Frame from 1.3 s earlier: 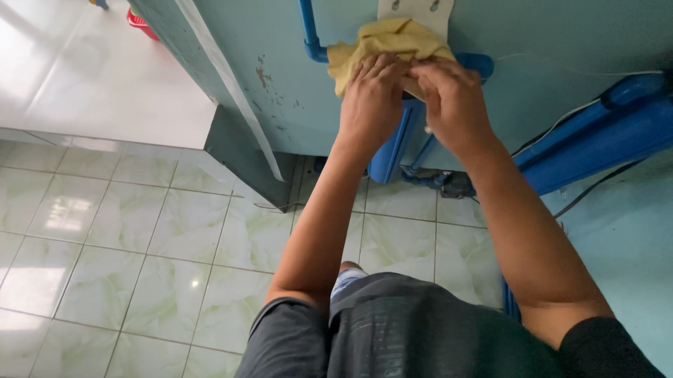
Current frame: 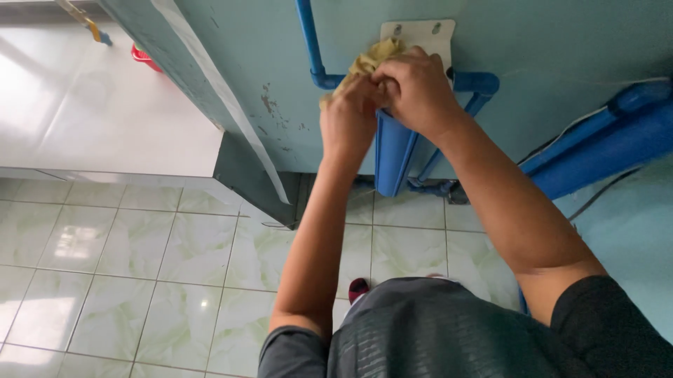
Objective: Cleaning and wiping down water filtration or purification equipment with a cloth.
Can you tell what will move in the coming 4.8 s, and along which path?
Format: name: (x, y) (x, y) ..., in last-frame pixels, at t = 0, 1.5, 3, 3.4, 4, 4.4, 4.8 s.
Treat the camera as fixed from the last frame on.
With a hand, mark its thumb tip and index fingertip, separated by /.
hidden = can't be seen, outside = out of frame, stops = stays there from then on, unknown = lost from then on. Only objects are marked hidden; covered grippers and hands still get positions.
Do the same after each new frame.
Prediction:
yellow cleaning cloth: (370, 63) outside outside outside outside outside outside
left hand: (372, 93)/(376, 88) outside outside outside outside outside outside
right hand: (379, 84)/(378, 81) outside outside outside (651, 68)/outside outside (670, 52)/outside

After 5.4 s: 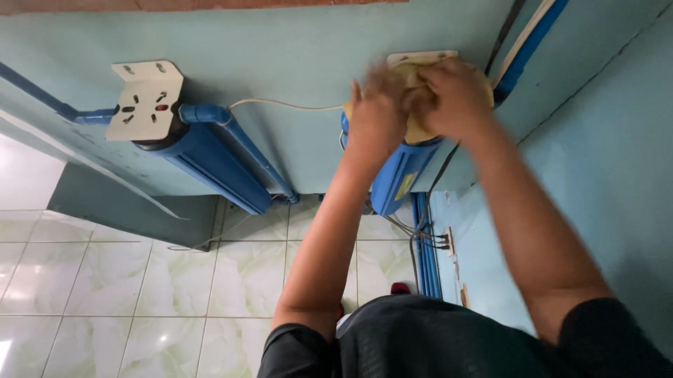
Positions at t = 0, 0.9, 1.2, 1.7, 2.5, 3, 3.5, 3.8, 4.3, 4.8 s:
yellow cleaning cloth: (417, 92) (436, 73) (438, 74) (475, 178) (468, 152) (450, 99) (450, 102) (455, 95) (466, 104) (479, 87)
left hand: (396, 104)/(397, 70) (415, 100)/(417, 95) (440, 98)/(441, 92) (449, 188)/(461, 177) (440, 192)/(453, 178) (437, 144)/(441, 112) (435, 148)/(447, 120) (453, 144)/(460, 118) (465, 160)/(468, 128) (590, 30)/(599, 14)
right hand: (422, 98)/(423, 75) (430, 94)/(435, 74) (453, 100)/(452, 82) (484, 175)/(475, 162) (477, 176)/(468, 163) (451, 123)/(462, 92) (462, 116)/(453, 102) (461, 115)/(455, 101) (472, 115)/(460, 106) unknown

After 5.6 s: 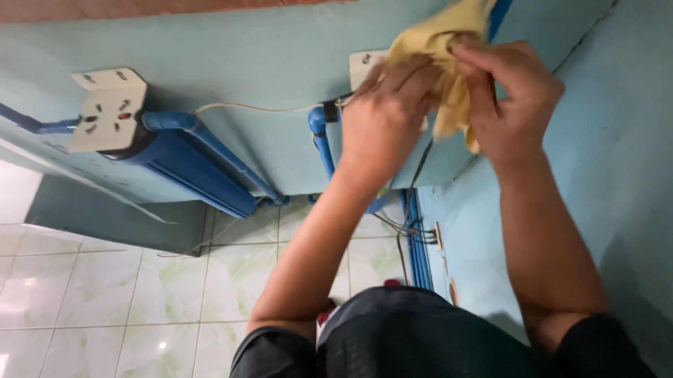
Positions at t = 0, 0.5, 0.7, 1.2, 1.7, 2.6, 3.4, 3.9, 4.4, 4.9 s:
yellow cleaning cloth: (446, 58) (371, 87) (374, 69) (388, 100) (391, 100) (370, 105) (407, 84) (383, 78) (404, 115) (405, 128)
left hand: (434, 97)/(439, 80) (349, 106)/(351, 78) (363, 101)/(362, 69) (356, 141)/(368, 122) (357, 135)/(365, 111) (364, 140)/(371, 108) (369, 119)/(385, 92) (367, 107)/(375, 90) (374, 90)/(382, 78) (380, 117)/(390, 93)
right hand: (473, 61)/(466, 52) (384, 82)/(384, 62) (380, 90)/(365, 65) (380, 129)/(366, 110) (378, 121)/(369, 105) (387, 114)/(377, 105) (409, 107)/(400, 88) (399, 108)/(387, 87) (403, 87)/(391, 67) (414, 116)/(400, 92)

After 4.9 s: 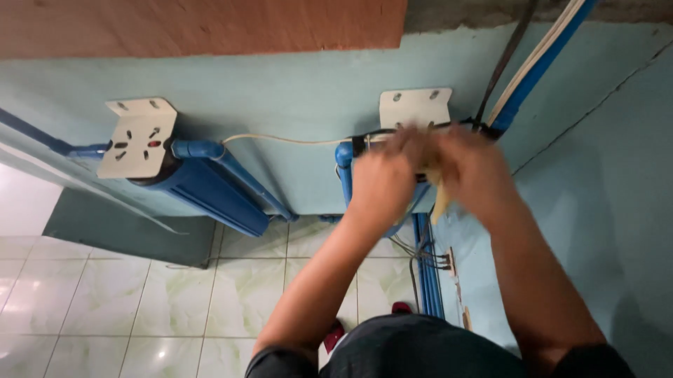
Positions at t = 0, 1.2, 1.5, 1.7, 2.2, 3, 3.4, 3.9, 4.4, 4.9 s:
yellow cleaning cloth: (433, 168) (424, 132) (417, 137) (414, 133) (446, 140) (404, 244) (428, 193) (440, 194) (447, 184) (411, 204)
left hand: (408, 157)/(420, 134) (415, 131)/(413, 104) (406, 171)/(410, 143) (410, 169)/(412, 135) (420, 182)/(443, 157) (368, 222)/(368, 222) (385, 189)/(387, 176) (434, 214)/(434, 194) (419, 222)/(400, 190) (405, 232)/(397, 207)
right hand: (442, 156)/(429, 132) (433, 126)/(428, 106) (421, 164)/(421, 148) (424, 160)/(420, 146) (442, 174)/(435, 165) (430, 234)/(425, 224) (457, 198)/(467, 184) (445, 198)/(452, 191) (428, 189)/(448, 183) (405, 210)/(414, 205)

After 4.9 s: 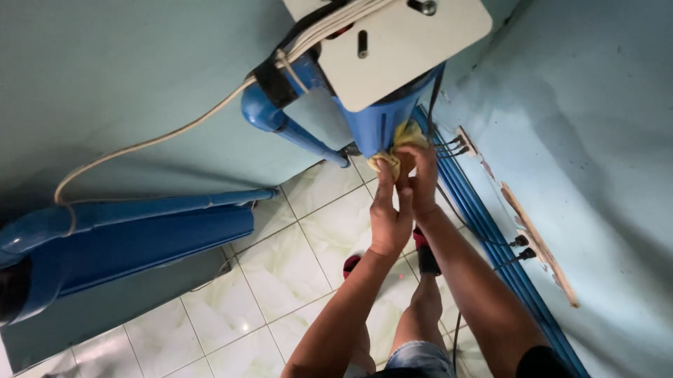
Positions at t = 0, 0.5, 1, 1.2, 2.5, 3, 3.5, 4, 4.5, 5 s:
yellow cleaning cloth: (400, 149) (400, 147) (389, 144) (392, 118) (391, 148) (420, 147) (395, 192) (266, 273) (104, 268) (105, 263)
left hand: (407, 187)/(384, 159) (420, 194)/(377, 163) (414, 183)/(371, 148) (399, 160)/(356, 120) (373, 170)/(378, 167) (400, 195)/(386, 160) (391, 199)/(376, 173) (218, 280)/(210, 280) (40, 313)/(34, 295) (116, 271)/(79, 263)
right hand: (395, 158)/(403, 147) (393, 154)/(430, 122) (396, 149)/(412, 134) (394, 139)/(424, 116) (367, 169)/(356, 150) (435, 167)/(421, 145) (408, 202)/(405, 179) (301, 273)/(282, 254) (154, 244)/(151, 224) (124, 267)/(114, 256)

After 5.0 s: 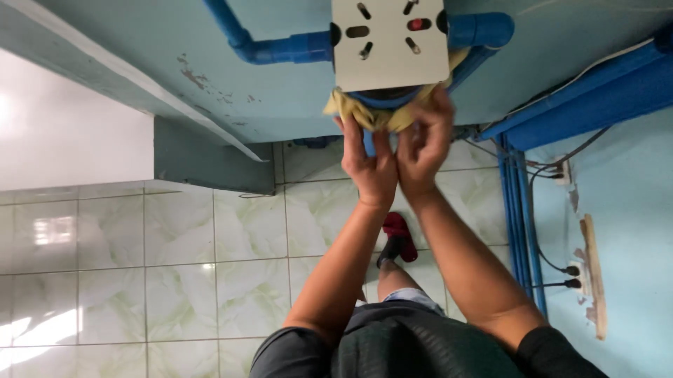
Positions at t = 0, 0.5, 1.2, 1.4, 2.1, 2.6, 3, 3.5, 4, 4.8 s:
yellow cleaning cloth: (389, 113) (395, 116) (376, 112) (365, 130) (402, 112) (395, 134) (390, 95) (331, 111) (336, 95) (356, 95)
left hand: (380, 129)/(352, 108) (396, 140)/(369, 109) (376, 134)/(374, 110) (375, 149)/(369, 125) (414, 143)/(417, 110) (409, 159)/(407, 129) (381, 111)/(335, 82) (318, 119)/(316, 87) (329, 106)/(331, 87) (352, 126)/(355, 99)
right hand: (415, 121)/(422, 104) (415, 121)/(441, 94) (390, 122)/(391, 123) (383, 140)/(383, 136) (430, 88)/(431, 68) (409, 128)/(409, 115) (399, 103)/(424, 79) (344, 126)/(352, 118) (329, 105)/(332, 97) (371, 106)/(377, 89)

